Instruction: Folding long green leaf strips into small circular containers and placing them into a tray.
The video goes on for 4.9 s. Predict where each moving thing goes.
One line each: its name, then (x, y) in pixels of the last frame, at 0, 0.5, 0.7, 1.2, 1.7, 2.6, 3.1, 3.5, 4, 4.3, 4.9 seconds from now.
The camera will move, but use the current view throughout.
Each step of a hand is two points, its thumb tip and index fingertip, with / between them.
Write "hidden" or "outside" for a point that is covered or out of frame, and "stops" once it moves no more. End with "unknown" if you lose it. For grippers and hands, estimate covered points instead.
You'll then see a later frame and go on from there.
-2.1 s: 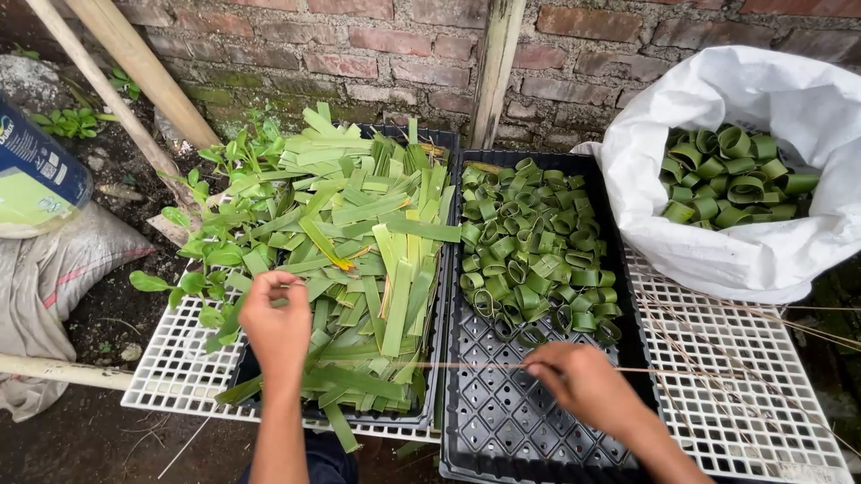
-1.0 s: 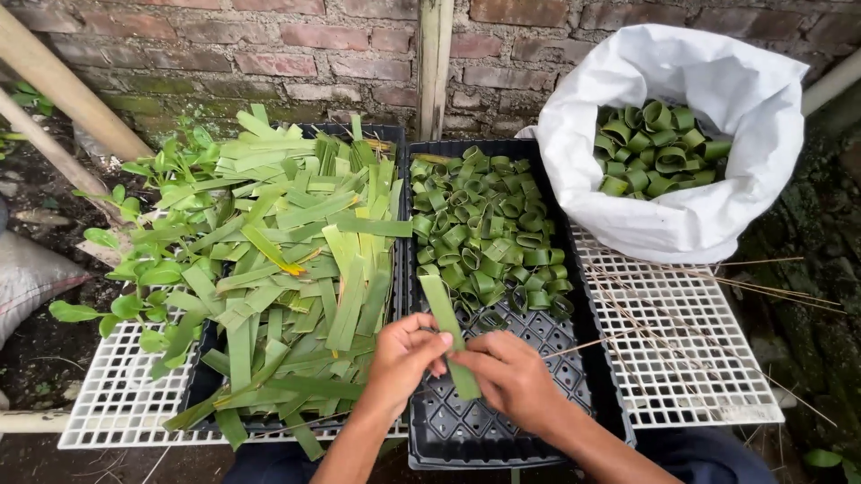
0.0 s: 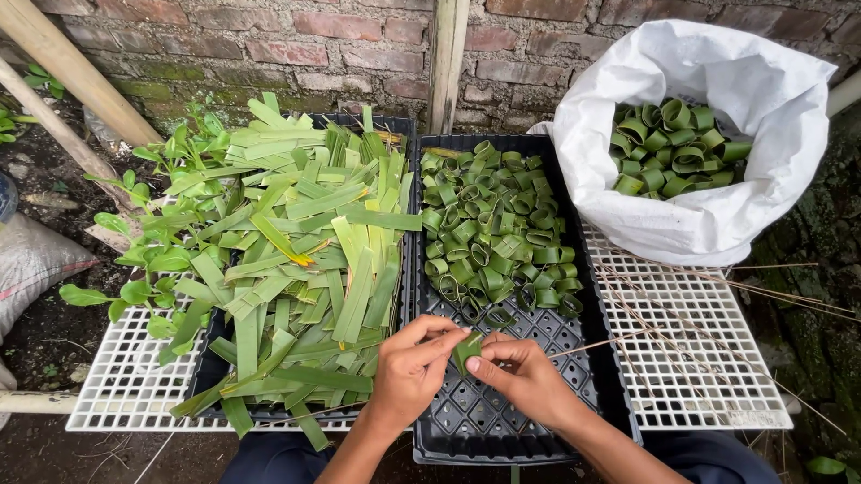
green leaf strip: (467, 352) (478, 358) (477, 359) (480, 341) (479, 337) (475, 332) (476, 329) (476, 327) (474, 327) (418, 300) (281, 274)
long thin wooden stick: (457, 380) (457, 380) (457, 380) (457, 380) (457, 380) (457, 380) (457, 380) (457, 380) (457, 380) (457, 380) (491, 380)
left hand: (453, 340)/(468, 326) (452, 347)/(479, 345) (454, 346)/(474, 350) (473, 353)/(477, 352) (473, 354)/(478, 362) (472, 349)/(476, 354) (479, 347)/(482, 349) (472, 341)/(474, 342) (484, 346)/(485, 335) (429, 317)/(427, 325) (296, 283)/(304, 308)
right hand: (467, 365)/(464, 375) (478, 374)/(476, 385) (496, 360)/(478, 386) (482, 354)/(478, 370) (480, 351)/(474, 364) (480, 346)/(467, 338) (480, 347)/(472, 348) (483, 347)/(482, 344) (483, 348)/(477, 341) (466, 342)/(458, 309) (331, 401)/(340, 409)

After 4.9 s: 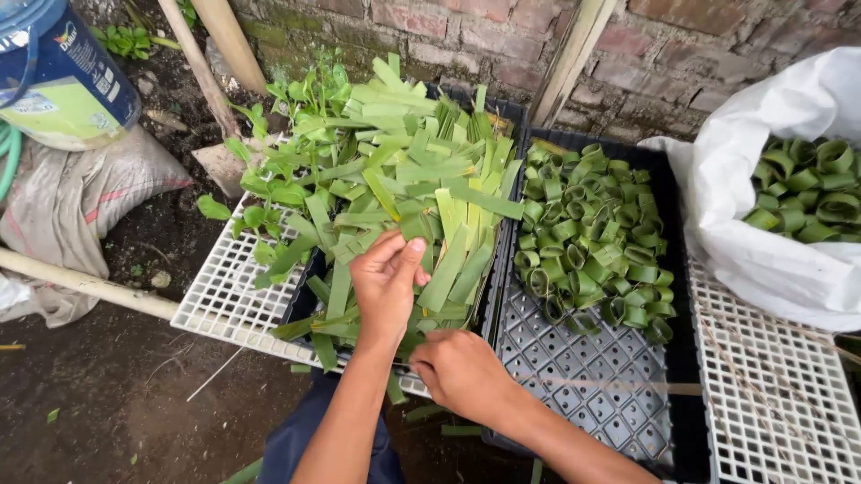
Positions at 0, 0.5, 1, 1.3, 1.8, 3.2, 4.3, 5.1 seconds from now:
green leaf strip: (416, 231) (545, 287) (582, 300) (596, 331) (600, 337) (595, 343) (604, 358) (603, 355)
long thin wooden stick: (592, 383) (700, 420) (785, 445) (846, 464) (846, 464) (830, 427) (814, 404) (805, 391)
left hand: (423, 243)/(423, 269) (541, 301)/(529, 323) (583, 312)/(576, 329) (600, 349)/(610, 342) (605, 352)/(596, 369) (594, 363)/(592, 341) (594, 370)/(601, 369) (595, 360)/(602, 359)
right hand: (416, 363)/(422, 372) (558, 371)/(547, 366) (627, 344)/(625, 351) (625, 355)/(624, 358) (612, 364)/(613, 366) (609, 363)/(604, 359) (607, 369)/(605, 373) (626, 369)/(626, 367)

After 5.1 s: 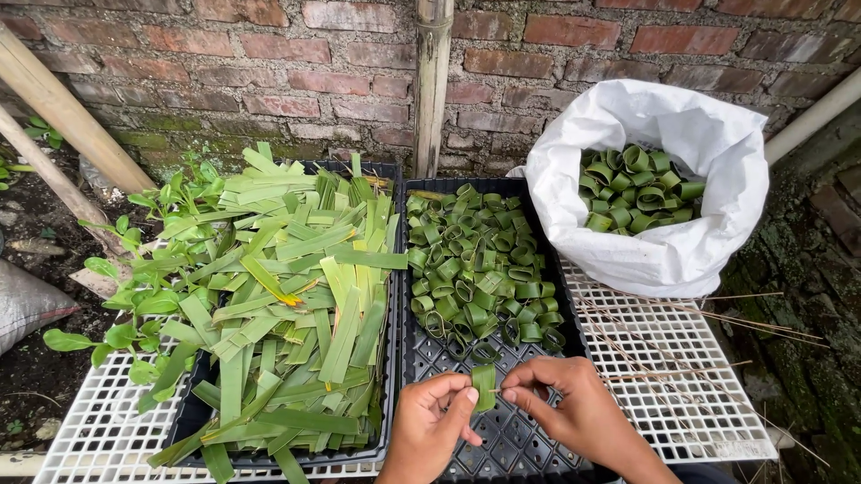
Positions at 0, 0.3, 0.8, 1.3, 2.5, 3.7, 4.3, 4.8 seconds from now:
long thin wooden stick: (626, 375) (636, 376) (657, 410) (667, 414) (669, 426) (672, 420) (617, 402) (485, 404)
left hand: (478, 393)/(488, 389) (474, 391)/(486, 397) (476, 395)/(488, 388) (484, 400)/(487, 401) (483, 401)/(490, 401) (501, 434)/(504, 427) (407, 387)/(407, 409) (356, 333)/(344, 324)
right hand: (502, 395)/(502, 392) (500, 391)/(498, 389) (502, 392)/(509, 402) (498, 398)/(497, 402) (502, 403)/(513, 414) (507, 418)/(522, 429) (528, 398)/(531, 404) (497, 412)/(489, 397)

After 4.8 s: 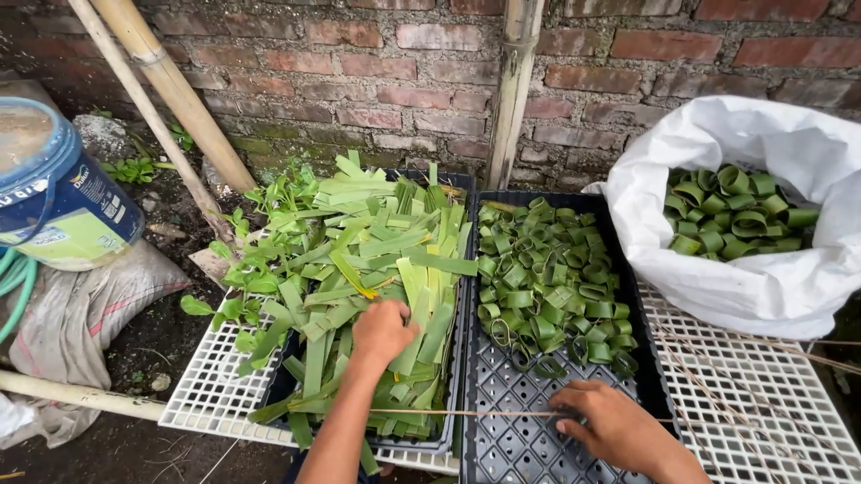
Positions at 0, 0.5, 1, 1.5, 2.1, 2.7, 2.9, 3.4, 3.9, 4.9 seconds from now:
long thin wooden stick: (545, 415) (523, 418) stops
bunch of pale green leaf strips: (416, 293) (420, 298) (422, 291) (432, 289) (391, 269) (410, 274) (417, 274) (434, 281) (466, 292) (466, 292)
flat green leaf strip: hidden hidden hidden hidden hidden hidden hidden (390, 267) (397, 286) (396, 310)
left hand: (423, 330)/(412, 321) (409, 317)/(414, 312) (397, 306)/(386, 281) (433, 319)/(430, 313) (378, 290)/(360, 279) (396, 307)/(396, 279) (405, 306)/(399, 273) (435, 339)/(426, 324) (402, 301)/(391, 285) (346, 303)/(340, 281)

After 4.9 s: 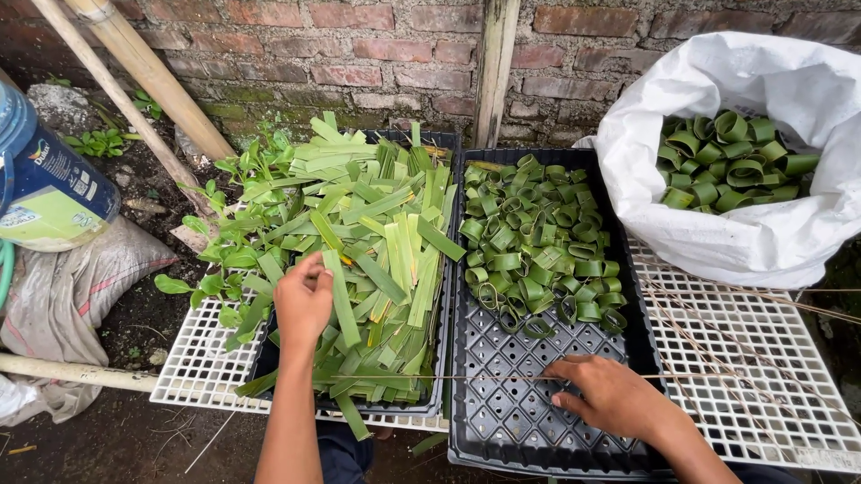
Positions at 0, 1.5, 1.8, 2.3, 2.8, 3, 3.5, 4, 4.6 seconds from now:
small bunch of green leaf strips: hidden hidden (351, 294) (365, 290) (346, 307) (333, 300) (397, 256) (403, 260) (402, 263)
left hand: (328, 274)/(321, 251) (354, 312)/(342, 322) (365, 300)/(355, 309) (382, 290)/(376, 313) (344, 310)/(334, 302) (314, 312)/(308, 303) (378, 310)/(391, 293) (401, 287)/(386, 274) (382, 273)/(383, 265)

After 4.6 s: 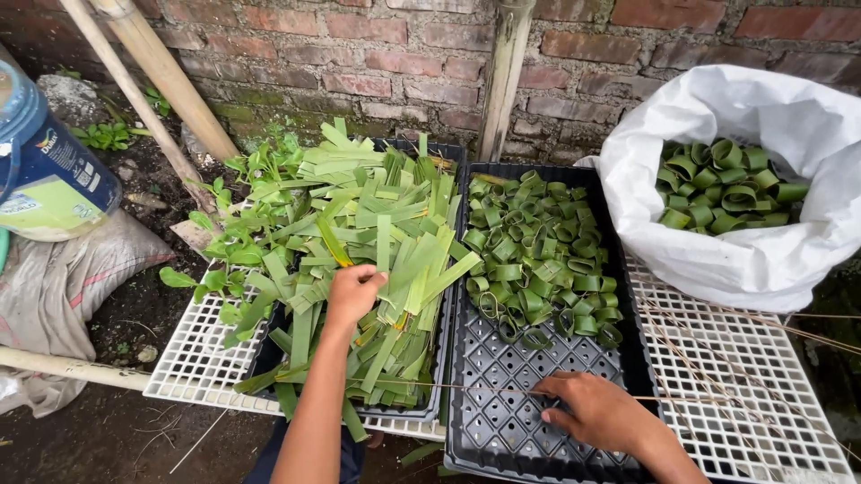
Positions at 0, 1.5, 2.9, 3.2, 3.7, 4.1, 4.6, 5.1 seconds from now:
green leaf strip: (383, 246) (547, 350) (523, 360) (534, 366) (529, 369) (537, 355) (530, 341) (532, 340)
left hand: (385, 276)/(386, 269) (520, 344)/(527, 324) (508, 341)/(528, 328) (505, 354)/(538, 349) (526, 361)/(530, 362) (531, 369)/(531, 365) (528, 357)/(529, 361) (527, 353)/(532, 351)
right hand: (538, 418)/(534, 394) (556, 357)/(548, 357) (524, 369)/(530, 383) (528, 371)/(519, 377) (541, 368)/(520, 369) (542, 365)/(533, 368) (535, 362)/(534, 347) (535, 360)/(529, 343)

